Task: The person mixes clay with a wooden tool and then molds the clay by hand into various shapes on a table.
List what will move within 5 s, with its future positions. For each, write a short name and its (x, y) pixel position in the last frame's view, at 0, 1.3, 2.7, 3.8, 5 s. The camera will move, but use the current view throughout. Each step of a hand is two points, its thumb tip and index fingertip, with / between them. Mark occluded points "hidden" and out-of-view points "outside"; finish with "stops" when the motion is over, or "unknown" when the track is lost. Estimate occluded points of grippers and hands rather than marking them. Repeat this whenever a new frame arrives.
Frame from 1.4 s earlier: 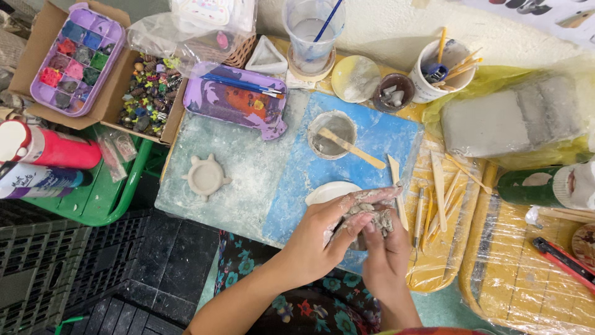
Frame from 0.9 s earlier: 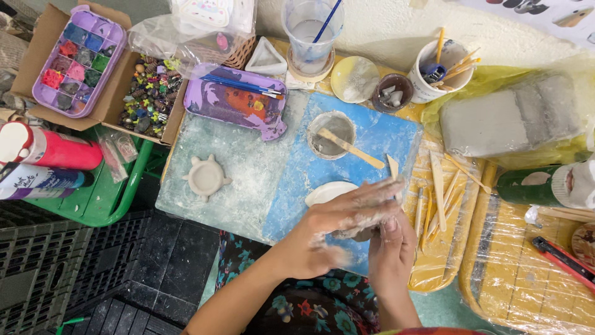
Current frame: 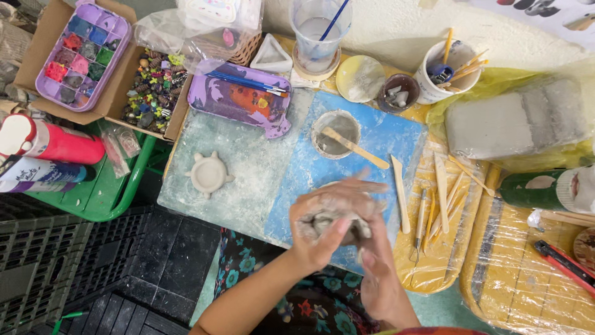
lump of grey clay: (337, 228) (349, 228) (346, 203) (410, 214) (376, 199)
left hand: (345, 221)/(364, 212) (329, 199)/(375, 162) (324, 161)/(359, 174) (307, 180)/(340, 143) (371, 214)/(373, 178)
right hand: (363, 244)/(351, 223) (409, 202)/(366, 167) (404, 216)/(418, 179) (435, 193)/(414, 204) (392, 231)/(392, 173)

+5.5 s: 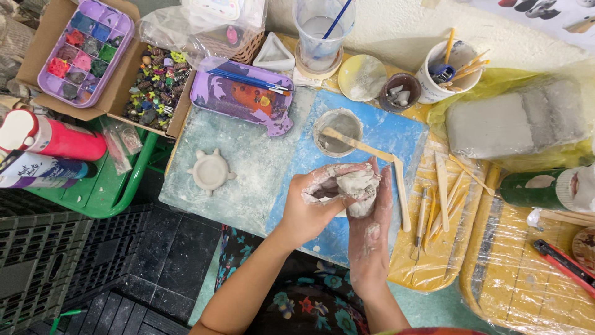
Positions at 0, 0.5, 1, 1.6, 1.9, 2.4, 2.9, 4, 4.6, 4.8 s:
lump of grey clay: (360, 191) (364, 185) (369, 196) (365, 193) (370, 197) (363, 198) (362, 198) (399, 198) (385, 217) (343, 198)
left hand: (356, 199)/(359, 167) (359, 217)/(367, 159) (361, 208)/(375, 175) (359, 209)/(365, 170) (360, 212)/(369, 176) (350, 203)/(355, 179) (357, 207)/(365, 188) (311, 203)/(329, 114) (323, 172)/(371, 143) (319, 152)/(374, 155)
right hand: (377, 228)/(388, 168) (393, 207)/(389, 161) (388, 222)/(394, 170) (365, 208)/(391, 176) (378, 208)/(396, 182) (382, 213)/(390, 180) (364, 200)/(384, 173) (415, 192)/(395, 167) (405, 202)/(385, 206) (336, 228)/(348, 195)

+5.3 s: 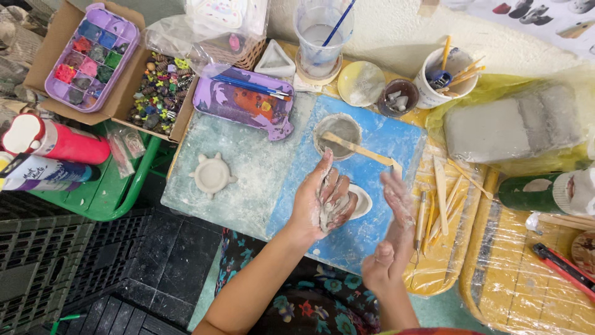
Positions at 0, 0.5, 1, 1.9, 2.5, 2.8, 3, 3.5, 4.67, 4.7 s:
lump of grey clay: (332, 207) (372, 213) (421, 220) (339, 220) (375, 209) (392, 216) (405, 219) (334, 227) hidden hidden
small round cup of clay slip: (337, 136) (337, 136) (337, 136) (337, 136) (337, 136) (337, 136) (337, 136) (337, 136) (343, 126) (343, 124)
left hand: (319, 153)/(317, 197) (372, 210)/(387, 176) (333, 179)/(351, 144) (329, 170)/(321, 211) (304, 208)/(368, 195) (344, 256)/(366, 191) (358, 270)/(366, 200) (307, 192)/(345, 187) (345, 166)/(332, 116) (344, 166)/(333, 115)
right hand: (382, 237)/(384, 187) (399, 212)/(371, 182) (463, 203)/(424, 220) (366, 228)/(362, 207) (364, 214)/(391, 177) (418, 220)/(404, 192) (401, 202)/(410, 204) (325, 228)/(327, 220) (364, 154)/(369, 144) (363, 156)/(368, 145)

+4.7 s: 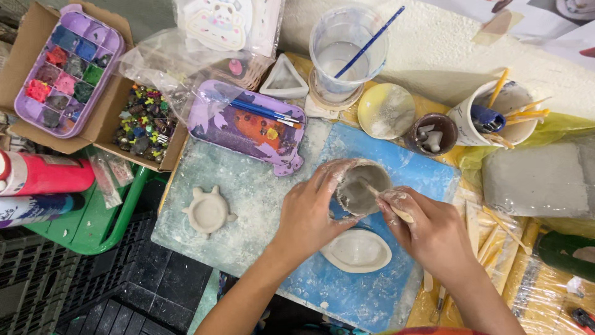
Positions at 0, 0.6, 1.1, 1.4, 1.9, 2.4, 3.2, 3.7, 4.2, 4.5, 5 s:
flat wooden spatula tool: (388, 200) (385, 190) (385, 197) (389, 193) (412, 194) (394, 189) (384, 195) (405, 189) (384, 194) (385, 199) (406, 201)
right hand: (383, 208)/(390, 199) (390, 193)/(396, 189) (396, 193)/(388, 198) (415, 180)/(409, 191) (443, 182)/(433, 192) (398, 187)/(401, 190) (401, 190)/(396, 197) (426, 181)/(420, 187) (390, 190)/(387, 194) (394, 191)/(392, 200) (414, 191)/(410, 198)

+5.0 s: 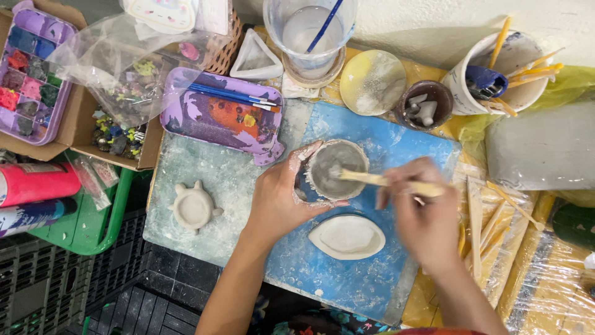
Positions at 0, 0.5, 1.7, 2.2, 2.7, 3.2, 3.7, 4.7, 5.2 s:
lump of grey clay: hidden hidden hidden hidden hidden (274, 217) (297, 278) (286, 279) (308, 302)
flat wooden spatula tool: (390, 181) (369, 173) (358, 179) (391, 183) (398, 178) (401, 225) (343, 286) (344, 268) (365, 273)
small round cup of clay slip: (337, 170) (339, 167) (333, 164) (337, 164) (332, 168) (323, 179) stops
left hand: (345, 205)/(319, 143) (345, 201)/(315, 142) (344, 192)/(308, 142) (357, 196)/(306, 144) (353, 203)/(304, 140) (240, 170)/(288, 148) (287, 250)/(300, 230) (266, 240)/(264, 205) (351, 324)/(362, 283)
right hand: (399, 170)/(396, 178) (373, 169)/(375, 176) (356, 177)/(359, 182) (395, 174)/(399, 177) (410, 172)/(409, 175) (432, 255)/(430, 226) (345, 288)/(344, 285) (365, 294)/(363, 281) (382, 292)/(382, 284)

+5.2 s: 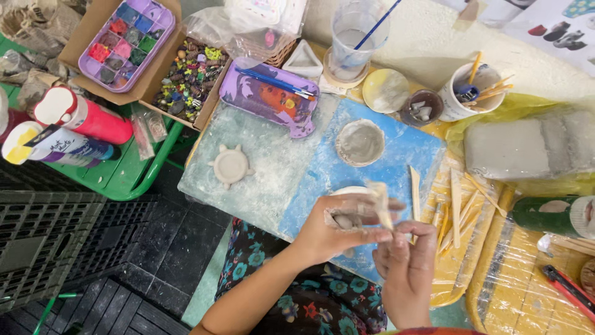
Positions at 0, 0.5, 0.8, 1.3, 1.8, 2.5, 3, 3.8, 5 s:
lump of grey clay: (345, 223) (333, 234) (331, 234) (307, 214) (318, 205) (370, 215) (390, 216) (409, 232) (413, 235)
flat wooden spatula tool: (386, 219) (370, 233) (373, 242) (359, 245) (407, 173) (414, 170) stops
left hand: (381, 236)/(389, 210) (369, 225)/(380, 219) (365, 227)/(377, 221) (333, 200)/(342, 195) (351, 205)/(358, 195) (383, 243)/(390, 185) (351, 221)/(386, 187) (354, 244)/(369, 217) (391, 258)/(397, 186)
right hand: (397, 237)/(397, 233) (383, 252)/(383, 254) (384, 261)/(388, 261) (379, 267)/(380, 270) (409, 196)/(423, 183) (403, 211)/(384, 196) (376, 216)/(390, 187) (431, 242)/(422, 218) (437, 232)/(406, 211)

